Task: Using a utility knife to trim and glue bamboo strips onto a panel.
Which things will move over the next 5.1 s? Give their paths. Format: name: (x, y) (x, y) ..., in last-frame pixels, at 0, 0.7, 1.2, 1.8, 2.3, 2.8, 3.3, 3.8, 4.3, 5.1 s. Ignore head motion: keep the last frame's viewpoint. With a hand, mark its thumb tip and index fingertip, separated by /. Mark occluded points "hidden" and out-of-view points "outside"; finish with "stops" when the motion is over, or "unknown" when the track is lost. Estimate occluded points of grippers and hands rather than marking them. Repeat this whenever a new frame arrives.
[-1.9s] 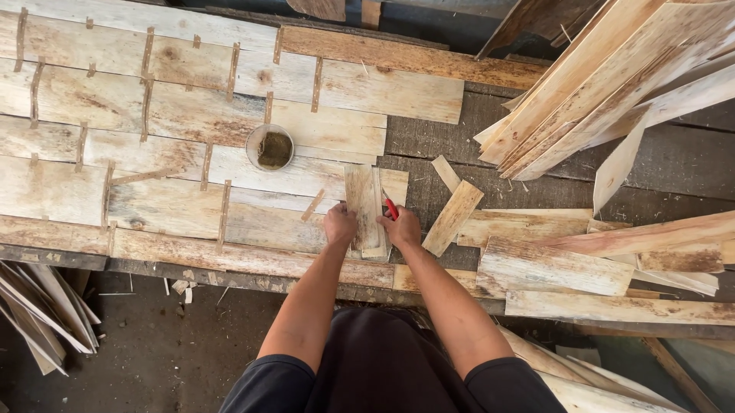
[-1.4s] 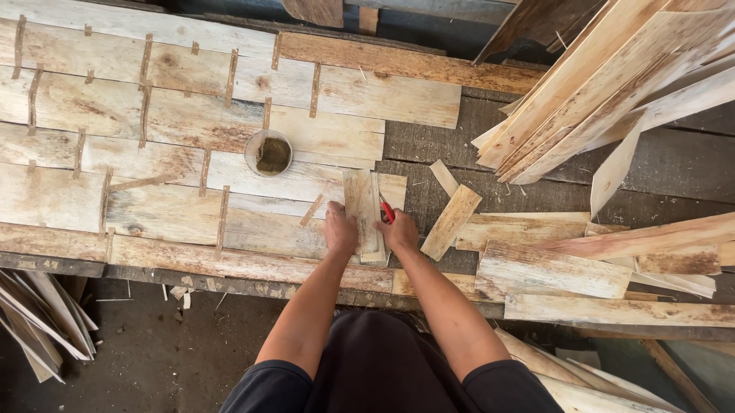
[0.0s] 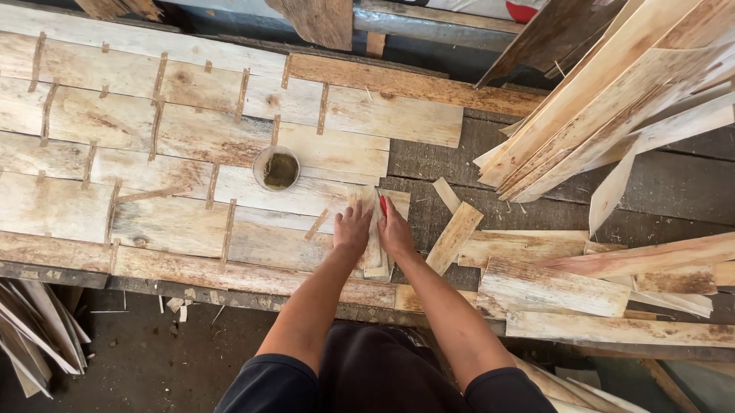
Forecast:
red utility knife: (384, 206) (381, 206) (381, 206) (379, 205) (380, 211) (382, 222) (383, 222) (381, 224) (377, 225) (380, 231)
right hand: (381, 219)/(390, 195) (380, 217)/(390, 196) (380, 216)/(390, 196) (377, 221)/(390, 196) (378, 225)/(388, 203) (377, 235)/(390, 212) (377, 236)/(392, 210) (375, 237)/(389, 210) (372, 234)/(385, 210) (375, 242)/(389, 217)

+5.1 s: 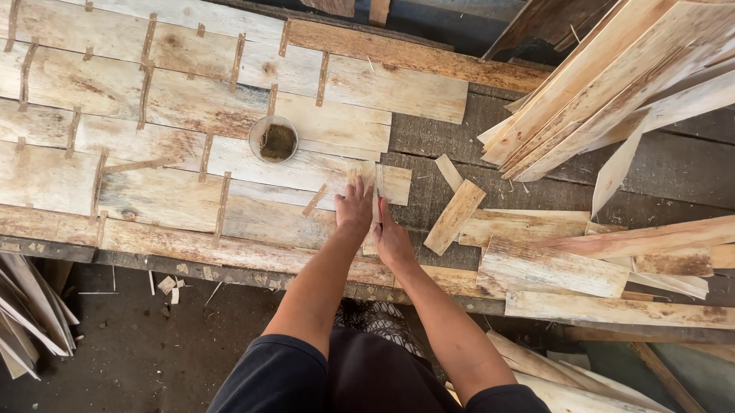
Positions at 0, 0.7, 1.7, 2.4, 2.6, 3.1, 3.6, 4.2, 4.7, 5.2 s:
red utility knife: (380, 212) (381, 222) (383, 240) (383, 247) (383, 251) (385, 263) (394, 264) (386, 226) (386, 228) (386, 233)
right hand: (374, 223)/(389, 198) (379, 237)/(391, 208) (378, 255)/(392, 226) (378, 262)/(391, 234) (379, 267)/(393, 239) (381, 279)/(394, 252) (389, 275)/(402, 249) (384, 238)/(395, 214) stops

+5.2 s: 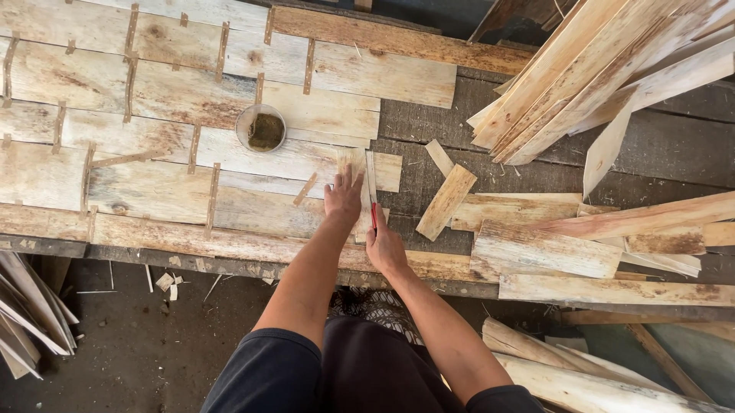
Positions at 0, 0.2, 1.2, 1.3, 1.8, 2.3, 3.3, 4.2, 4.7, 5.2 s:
red utility knife: (374, 218) (373, 220) (374, 231) (374, 230) (378, 219) (374, 217) (373, 226) (375, 241) (374, 249) (377, 259)
right hand: (370, 228)/(383, 204) (369, 230)/(381, 204) (371, 245)/(382, 218) (371, 244)/(382, 219) (374, 230)/(386, 207) (371, 226)/(383, 203) (371, 240)/(382, 213) (373, 255)/(384, 229) (372, 266)/(384, 239) (374, 278)/(384, 249)

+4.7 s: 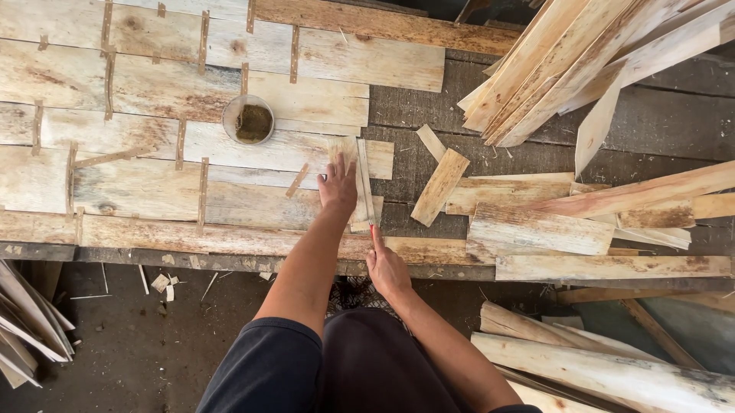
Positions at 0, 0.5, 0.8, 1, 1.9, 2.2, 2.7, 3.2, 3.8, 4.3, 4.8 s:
red utility knife: (372, 236) (375, 247) (383, 250) (405, 227) (431, 215) stops
wide pale veneer piece with brown streaks: (346, 179) (344, 180) (344, 180) (345, 179) (352, 171) (351, 176) (349, 180) (300, 186) (272, 185) stops
narrow tan veneer strip: hidden hidden hidden hidden hidden hidden (351, 191) (351, 191) (351, 182) (342, 218) (344, 222)
thin pale veneer sliver: (366, 182) (366, 182) (366, 182) (366, 182) (375, 176) (375, 171) (377, 173) (418, 148) (425, 159) stops
left hand: (343, 190)/(352, 158) (343, 190)/(350, 159) (343, 190)/(351, 159) (343, 191)/(351, 159) (355, 195)/(337, 152) (349, 189)/(323, 161) (340, 185)/(337, 182) (290, 188)/(288, 185) (296, 198)/(287, 183) (310, 200)/(305, 189) (303, 204)/(301, 196)
right hand: (371, 252)/(382, 226) (373, 264)/(381, 235) (382, 265)/(391, 238) (400, 240)/(412, 216) (375, 196)/(382, 182) (378, 197)/(385, 181) (380, 194)/(384, 176) (411, 157)/(426, 139) (351, 206)/(361, 185) (344, 195)/(341, 186) (346, 189)/(346, 192)

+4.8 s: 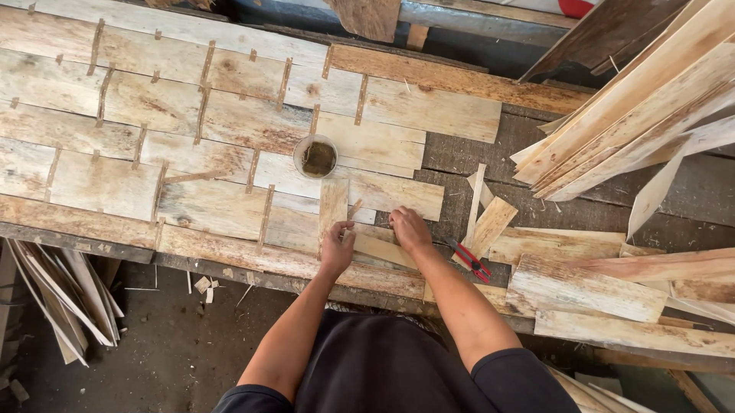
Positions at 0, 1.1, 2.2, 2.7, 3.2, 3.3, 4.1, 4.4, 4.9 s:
narrow tan veneer strip: (385, 250) (395, 232) (407, 226) (410, 224) stops
left hand: (353, 233)/(352, 225) (356, 216)/(359, 210) (367, 222)/(367, 219) (369, 239)/(371, 220) (364, 241)/(372, 217) (365, 240)/(373, 218) stops
right hand: (392, 221)/(392, 224) (461, 234)/(458, 223) (410, 240)/(411, 223) (411, 229)/(413, 225) (417, 245)/(418, 227) (417, 245)/(418, 227) (425, 247)/(433, 228) stops

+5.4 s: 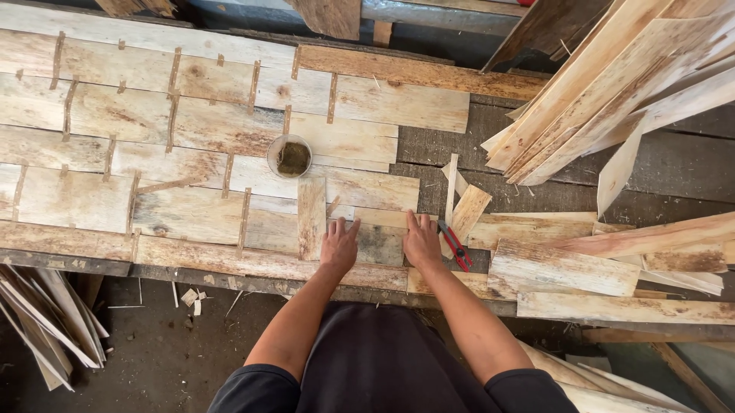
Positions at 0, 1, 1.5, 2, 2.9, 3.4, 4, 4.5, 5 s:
red utility knife: (455, 245) (455, 245) (455, 245) (455, 245) (455, 245) (455, 245) (456, 238) (457, 229) (440, 227)
wide pale veneer piece with brown streaks: (311, 217) (285, 214) stops
left hand: (354, 242)/(357, 218) (302, 234)/(294, 210) (337, 257)/(327, 214) (332, 259)/(327, 216) (334, 262)/(332, 255) (338, 263)/(333, 251) (341, 265)/(335, 255) (343, 265)/(326, 249) (337, 265)/(324, 245)
right hand: (408, 236)/(411, 210) (400, 232)/(413, 209) (398, 232)/(410, 209) (397, 234)/(409, 211) (391, 261)/(401, 262) (391, 263)/(402, 264) (429, 241)/(436, 239) (453, 242)/(465, 228) (440, 231)/(444, 224)

